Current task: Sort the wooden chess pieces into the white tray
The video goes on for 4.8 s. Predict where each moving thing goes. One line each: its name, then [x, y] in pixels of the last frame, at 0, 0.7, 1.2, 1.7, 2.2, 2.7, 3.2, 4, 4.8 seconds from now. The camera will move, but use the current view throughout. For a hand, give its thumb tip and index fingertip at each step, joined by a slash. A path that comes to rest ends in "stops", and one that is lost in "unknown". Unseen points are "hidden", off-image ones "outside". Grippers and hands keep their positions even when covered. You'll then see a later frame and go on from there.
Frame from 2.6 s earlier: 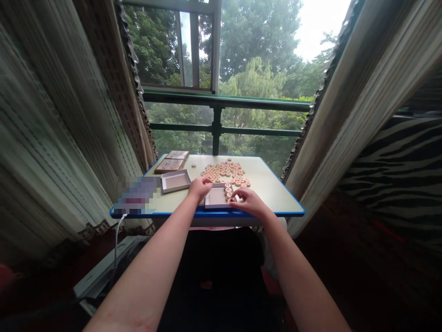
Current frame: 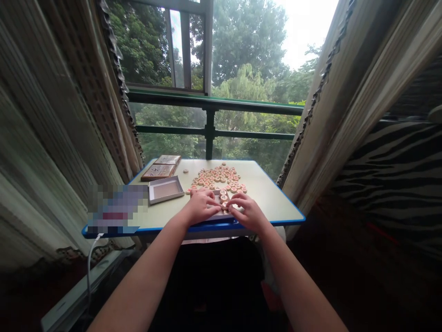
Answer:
left hand: [221, 207]/[222, 207] [223, 205]/[221, 210] [222, 204]/[221, 209] [222, 207]/[222, 211] [226, 216]/[226, 215] [220, 199]/[220, 199] [206, 185]/[208, 184] [217, 181]/[219, 183] [221, 184]/[217, 184]
right hand: [229, 207]/[226, 207] [229, 207]/[226, 208] [230, 206]/[226, 207] [230, 206]/[224, 206] [232, 204]/[227, 203] [236, 200]/[232, 201] [239, 188]/[234, 189] [234, 181]/[230, 181] [234, 182]/[231, 182]

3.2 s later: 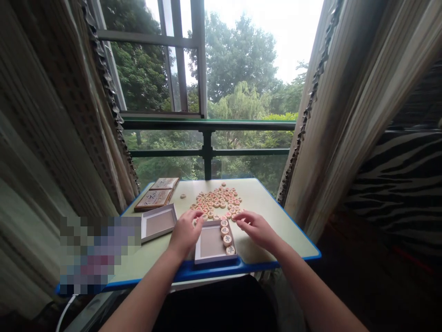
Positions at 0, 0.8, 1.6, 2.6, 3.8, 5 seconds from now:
round wooden chess piece marked 马: hidden hidden hidden [235, 200] [232, 246] [220, 250]
left hand: [202, 216]/[205, 215] [215, 209]/[217, 211] [219, 212]/[216, 211] [217, 208]/[213, 208] stops
right hand: [238, 220]/[233, 222] [234, 207]/[230, 207] [234, 209]/[231, 208] [234, 203]/[233, 200] [233, 256]/[231, 244] [232, 253]/[227, 248]

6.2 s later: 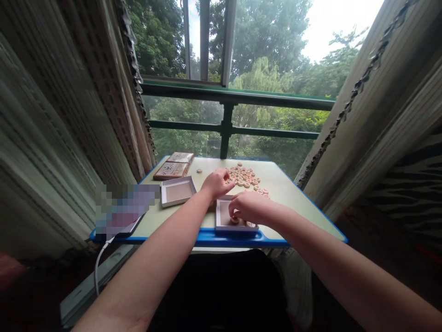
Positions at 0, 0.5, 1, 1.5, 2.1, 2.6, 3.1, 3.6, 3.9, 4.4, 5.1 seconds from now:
round wooden chess piece marked 马: [235, 219] [234, 211] [256, 221] [251, 221] stops
left hand: [232, 182]/[228, 181] [231, 181]/[227, 179] [231, 183]/[228, 182] [231, 183]/[227, 182] [231, 183]/[227, 183] [232, 188]/[230, 189] [236, 198]/[233, 195] [237, 206]/[236, 203] [242, 208]/[236, 204] [244, 208]/[236, 204] [239, 204]/[235, 202]
right hand: [237, 214]/[231, 217] [234, 217]/[233, 213] [257, 226]/[255, 220] [254, 226]/[250, 218] [255, 234]/[246, 225] [238, 227]/[244, 221] [248, 226]/[248, 222] [250, 224]/[247, 220] [248, 199]/[245, 199] [248, 196]/[246, 197] [250, 191]/[251, 197]

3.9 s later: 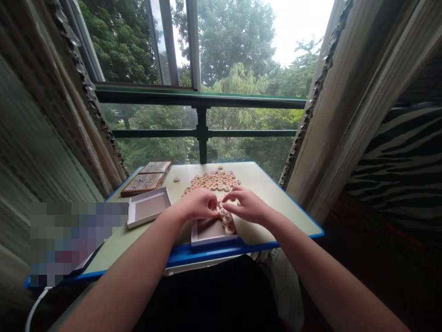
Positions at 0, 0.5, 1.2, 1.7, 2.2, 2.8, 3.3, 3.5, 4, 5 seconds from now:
left hand: [220, 215]/[214, 211] [223, 214]/[214, 211] [217, 210]/[213, 209] [219, 212]/[215, 209] [209, 197]/[210, 198] [206, 191]/[204, 197] [205, 187]/[203, 194] [206, 183]/[205, 188] [205, 172]/[206, 171] [203, 191]/[207, 192]
right hand: [224, 205]/[223, 205] [226, 201]/[225, 202] [228, 194]/[230, 201] [236, 187]/[237, 194] [242, 191]/[237, 190] [241, 191]/[236, 191] [239, 189]/[232, 190] [233, 185]/[228, 185] [228, 187]/[227, 186] [232, 183]/[231, 183]

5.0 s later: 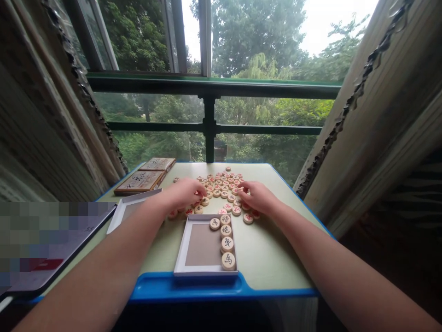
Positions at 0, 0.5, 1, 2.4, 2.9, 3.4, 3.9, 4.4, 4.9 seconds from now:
round wooden chess piece with black character: hidden [248, 190] [248, 188] [222, 191] [223, 194] [222, 191] stops
left hand: [201, 199]/[206, 201] [200, 191]/[213, 185] unknown
right hand: [239, 191]/[237, 191] [258, 186]/[248, 180] [249, 190]/[244, 186] [225, 195]/[221, 188] [224, 194]/[220, 189] [224, 195]/[219, 185] [222, 197]/[222, 184] [223, 196]/[220, 186] [225, 194]/[220, 186]

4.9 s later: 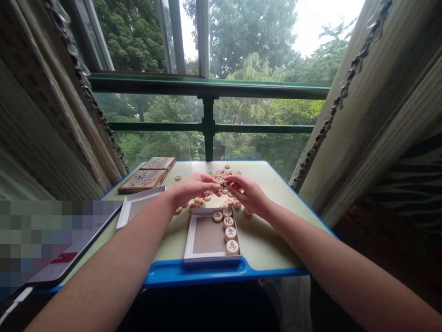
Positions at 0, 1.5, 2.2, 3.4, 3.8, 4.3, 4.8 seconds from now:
round wooden chess piece with black character: [224, 184] [218, 204] [216, 214] stops
left hand: [222, 188]/[220, 191] [213, 191]/[217, 191] [213, 189]/[217, 190] [210, 218]/[208, 209] [211, 220]/[208, 208] [203, 187]/[206, 186] [195, 187]/[203, 185]
right hand: [227, 188]/[222, 180] [219, 207]/[215, 201] [219, 215]/[213, 210] [222, 203]/[219, 205] [224, 200]/[220, 203] [238, 182]/[237, 168] [235, 187]/[229, 186]

